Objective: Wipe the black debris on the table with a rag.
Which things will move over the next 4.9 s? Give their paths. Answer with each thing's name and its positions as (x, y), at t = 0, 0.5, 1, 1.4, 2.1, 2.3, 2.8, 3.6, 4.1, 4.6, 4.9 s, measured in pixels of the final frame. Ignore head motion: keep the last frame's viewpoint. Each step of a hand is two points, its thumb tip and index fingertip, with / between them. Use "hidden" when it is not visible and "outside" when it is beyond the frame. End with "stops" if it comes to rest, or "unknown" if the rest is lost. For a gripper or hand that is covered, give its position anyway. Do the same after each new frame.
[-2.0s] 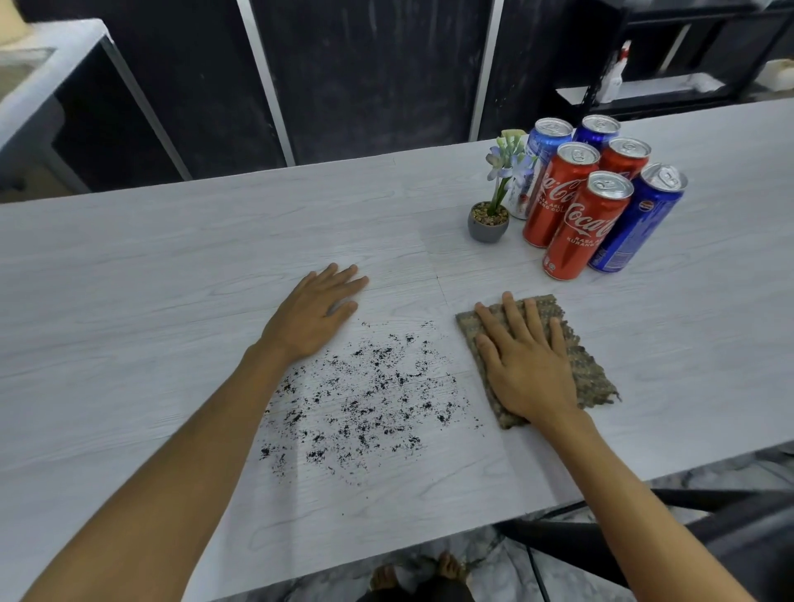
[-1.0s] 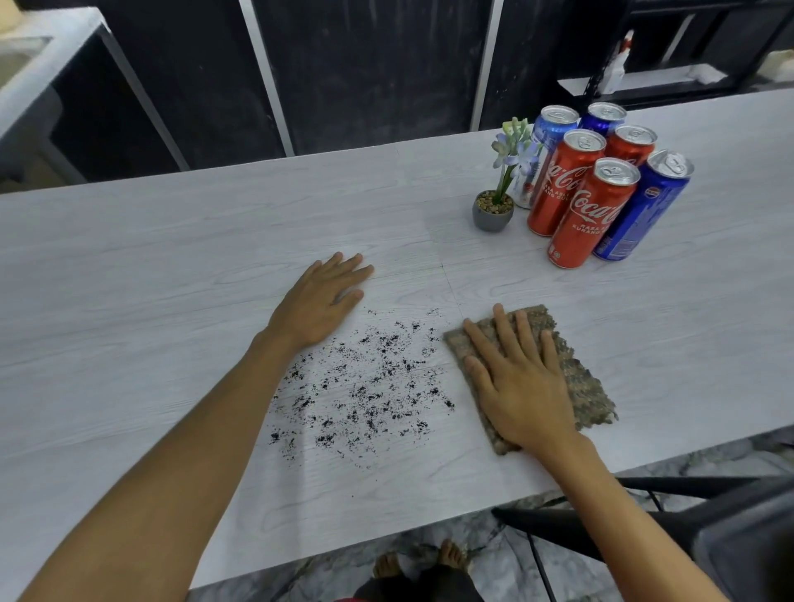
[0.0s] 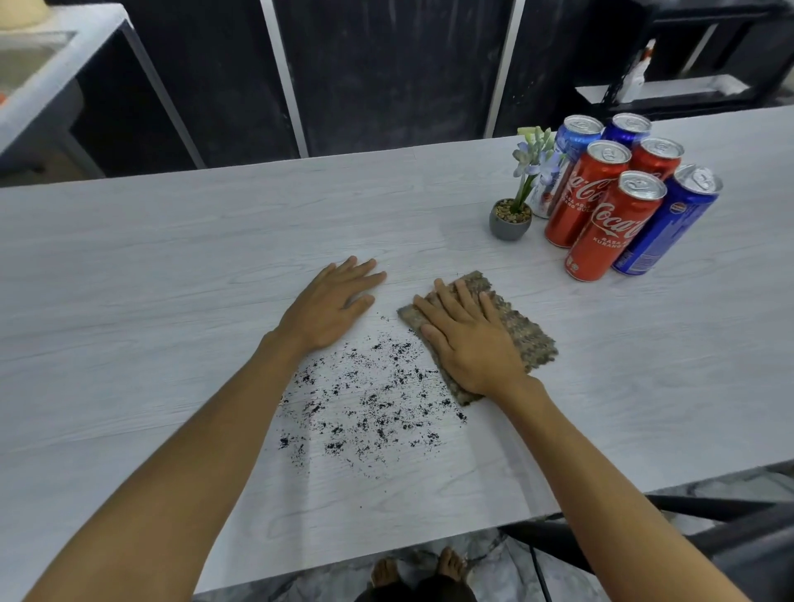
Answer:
brown woven rag: (478, 336) (499, 334) (504, 329) (523, 377) (514, 378) (494, 376) (510, 393) (450, 334) (464, 323) (480, 354) (484, 394)
left hand: (371, 294)/(383, 269) (371, 295)/(384, 270) (371, 294)/(382, 270) (368, 300)/(379, 275) (367, 301)/(378, 276) (367, 300)/(378, 275) (368, 301)/(379, 275) (355, 298)/(367, 273) (356, 298)/(367, 273) (354, 300)/(366, 274) (352, 304)/(363, 278)
right hand: (426, 322)/(418, 291) (450, 319)/(443, 285) (452, 310)/(451, 278) (477, 340)/(465, 312) (460, 352)/(463, 315) (438, 350)/(444, 313) (449, 373)/(453, 328) (402, 324)/(393, 289) (415, 307)/(412, 274) (430, 337)/(422, 304) (436, 362)/(423, 329)

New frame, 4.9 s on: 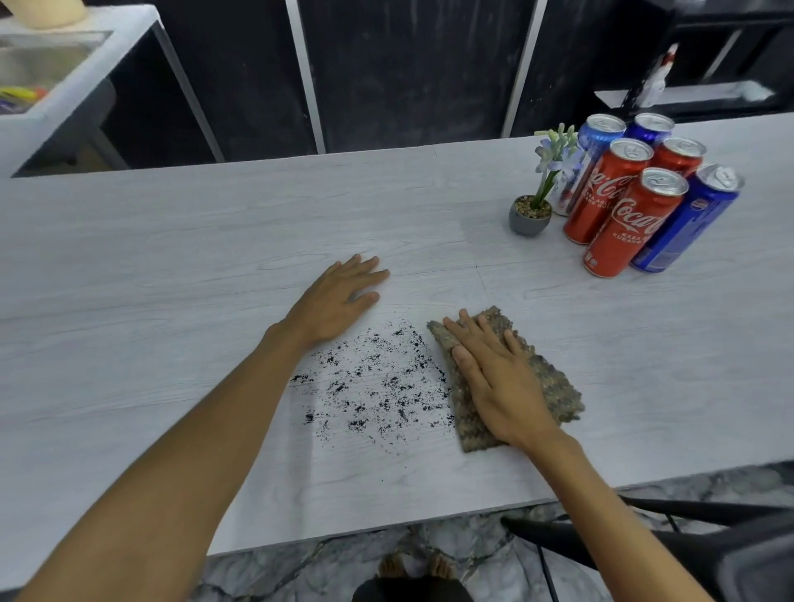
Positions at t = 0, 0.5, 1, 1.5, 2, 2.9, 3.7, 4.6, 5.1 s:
brown woven rag: (504, 379) (488, 379) (492, 383) (494, 363) (461, 329) (472, 333) (461, 381) (460, 396) (419, 338)
left hand: (375, 291)/(385, 268) (372, 294)/(382, 269) (371, 295)/(382, 269) (370, 293)/(381, 269) (365, 291)/(379, 266) (365, 293)/(377, 269) (349, 301)/(361, 276) (348, 301)/(361, 277) (337, 305)/(349, 278)
right hand: (457, 346)/(445, 316) (435, 357)/(435, 319) (443, 358)/(446, 319) (449, 327)/(448, 302) (413, 310)/(410, 280) (427, 311)/(420, 288) (410, 352)/(419, 315) (410, 371)/(413, 334) (371, 318)/(366, 293)

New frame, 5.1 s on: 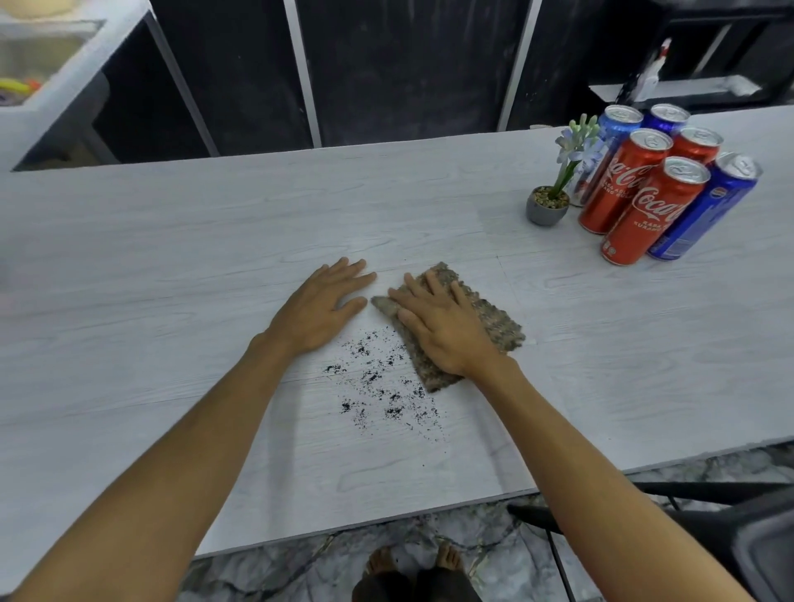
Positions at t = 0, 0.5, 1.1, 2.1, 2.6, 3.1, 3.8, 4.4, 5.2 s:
brown woven rag: (448, 326) (456, 326) (464, 322) (468, 388) (470, 393) (428, 344) (445, 321) (451, 389) (459, 374)
left hand: (364, 296)/(374, 269) (364, 296)/(374, 269) (363, 297)/(373, 270) (349, 306)/(361, 282) (349, 308)/(360, 282) (335, 311)/(345, 284) (334, 310)/(345, 283) (331, 320)/(342, 292) (327, 324)/(338, 297)
right hand: (401, 308)/(393, 284) (412, 315)/(400, 283) (415, 307)/(411, 276) (413, 363)/(419, 323) (417, 371)/(417, 331) (378, 318)/(372, 294) (394, 307)/(391, 275) (402, 358)/(386, 328) (407, 351)/(413, 312)

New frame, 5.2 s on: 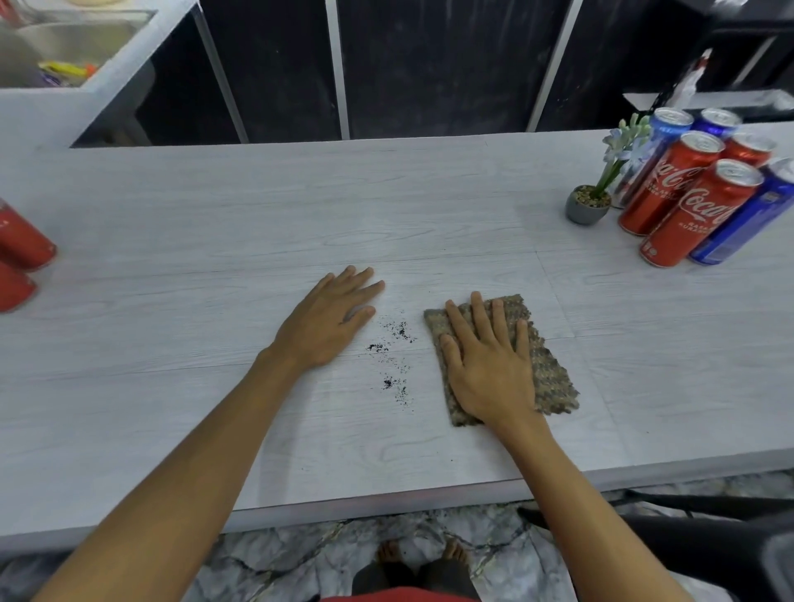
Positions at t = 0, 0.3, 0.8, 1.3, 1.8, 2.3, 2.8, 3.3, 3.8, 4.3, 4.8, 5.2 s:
brown woven rag: (499, 360) (505, 358) (444, 338) (461, 337) (476, 340) (458, 368) (473, 346) (422, 340) (437, 329) (402, 346) (392, 331) (388, 326)
left hand: (370, 305)/(381, 280) (368, 306)/(379, 280) (353, 305)/(364, 278) (352, 305)/(363, 278) (349, 316)/(359, 288) (346, 321)/(356, 292) (345, 322)/(356, 293) (317, 315)/(327, 286) (316, 315)/(327, 285) (303, 316)/(308, 283) (297, 323)/(305, 289) (297, 322)/(304, 288)
right hand: (449, 334)/(455, 298) (458, 329)/(453, 301) (395, 322)/(391, 289) (409, 320)/(408, 285) (431, 312)/(423, 289) (406, 351)/(407, 312) (425, 320)/(425, 292) (373, 323)/(373, 290) (387, 314)/(389, 281) (352, 318)/(348, 292) (338, 318)/(339, 284) (332, 312)/(334, 280)

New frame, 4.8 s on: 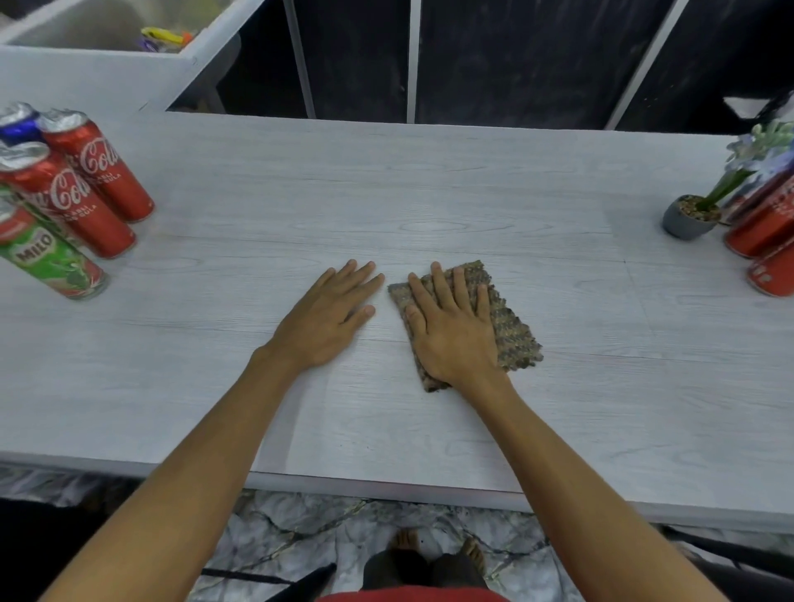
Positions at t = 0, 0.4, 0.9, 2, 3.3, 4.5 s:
brown woven rag: (464, 325) (461, 320) (476, 335) (473, 369) (456, 304) (412, 380)
left hand: (371, 303)/(380, 271) (370, 303)/(379, 270) (370, 306)/(376, 270) (360, 330)/(368, 292) (355, 322)/(357, 283) (366, 328)/(376, 282)
right hand: (412, 304)/(415, 270) (408, 298)/(411, 265) (432, 303)/(420, 278) (425, 342)/(418, 310) (407, 291)/(403, 257) (399, 375)/(401, 313)

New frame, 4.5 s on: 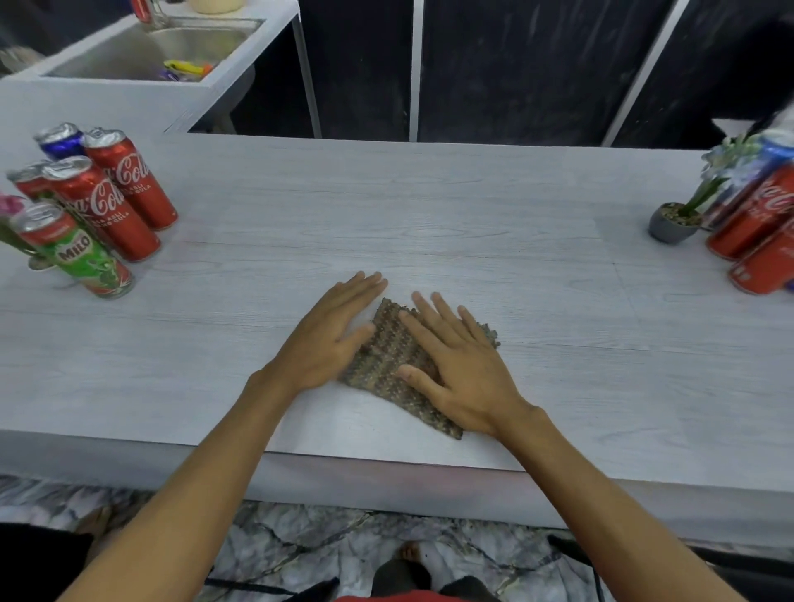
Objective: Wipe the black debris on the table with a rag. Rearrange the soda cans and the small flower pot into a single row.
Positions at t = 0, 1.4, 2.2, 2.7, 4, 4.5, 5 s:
brown woven rag: (416, 366) (550, 489) outside outside outside outside outside
left hand: (373, 320)/(383, 279) (539, 488)/(528, 449) outside outside outside outside outside
right hand: (404, 361)/(406, 305) (566, 496)/(545, 458) outside outside outside outside outside

